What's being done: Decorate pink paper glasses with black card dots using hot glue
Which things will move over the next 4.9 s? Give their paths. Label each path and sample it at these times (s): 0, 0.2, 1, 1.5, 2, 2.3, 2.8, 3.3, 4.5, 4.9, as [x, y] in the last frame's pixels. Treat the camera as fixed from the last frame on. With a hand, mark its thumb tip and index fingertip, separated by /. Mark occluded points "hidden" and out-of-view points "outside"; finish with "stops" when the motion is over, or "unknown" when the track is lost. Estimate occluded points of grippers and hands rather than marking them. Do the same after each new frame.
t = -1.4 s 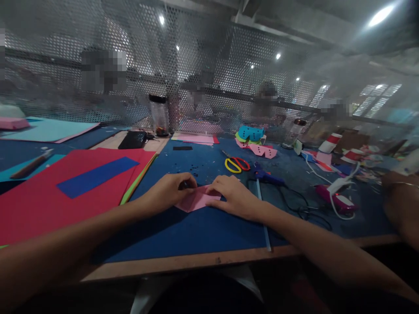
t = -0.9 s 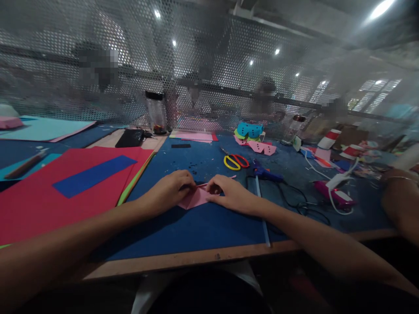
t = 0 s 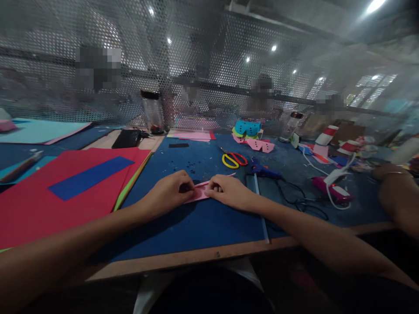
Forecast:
folded pink paper glasses: [198, 192] [198, 192] [199, 192] [199, 192] [199, 193] [198, 195] [200, 193] [198, 190] [184, 159] [180, 152]
left hand: [195, 191]/[193, 194] [196, 191]/[192, 193] [193, 192]/[191, 193] [199, 203]/[190, 195] [198, 204]/[190, 194] [194, 192]/[193, 191] [195, 190]/[197, 185] [188, 182]/[192, 183] [170, 160]/[173, 159] [163, 158]/[171, 157]
right hand: [208, 192]/[211, 194] [208, 192]/[212, 194] [206, 193]/[209, 193] [205, 193]/[209, 193] [204, 196]/[209, 193] [206, 193]/[210, 192] [213, 182]/[215, 181] [220, 165]/[218, 162] [235, 154]/[238, 149] [226, 163]/[223, 161]

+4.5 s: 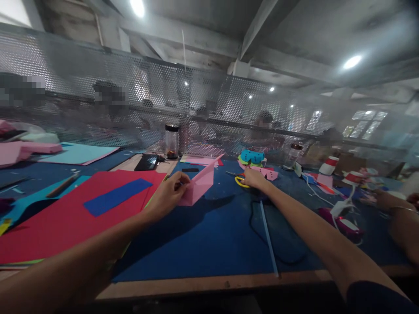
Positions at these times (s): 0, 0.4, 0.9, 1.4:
folded pink paper glasses: [199, 184] [196, 178] [196, 179] [195, 174]
scissors with yellow and red handles: [241, 179] [237, 181] [228, 197] [228, 201]
left hand: [188, 184]/[189, 183] [182, 182]/[188, 182] [192, 184]/[189, 182] [189, 181]/[183, 178]
right hand: [242, 181]/[244, 176] [235, 189]/[232, 187] [231, 203]/[232, 201] [229, 207]/[234, 206]

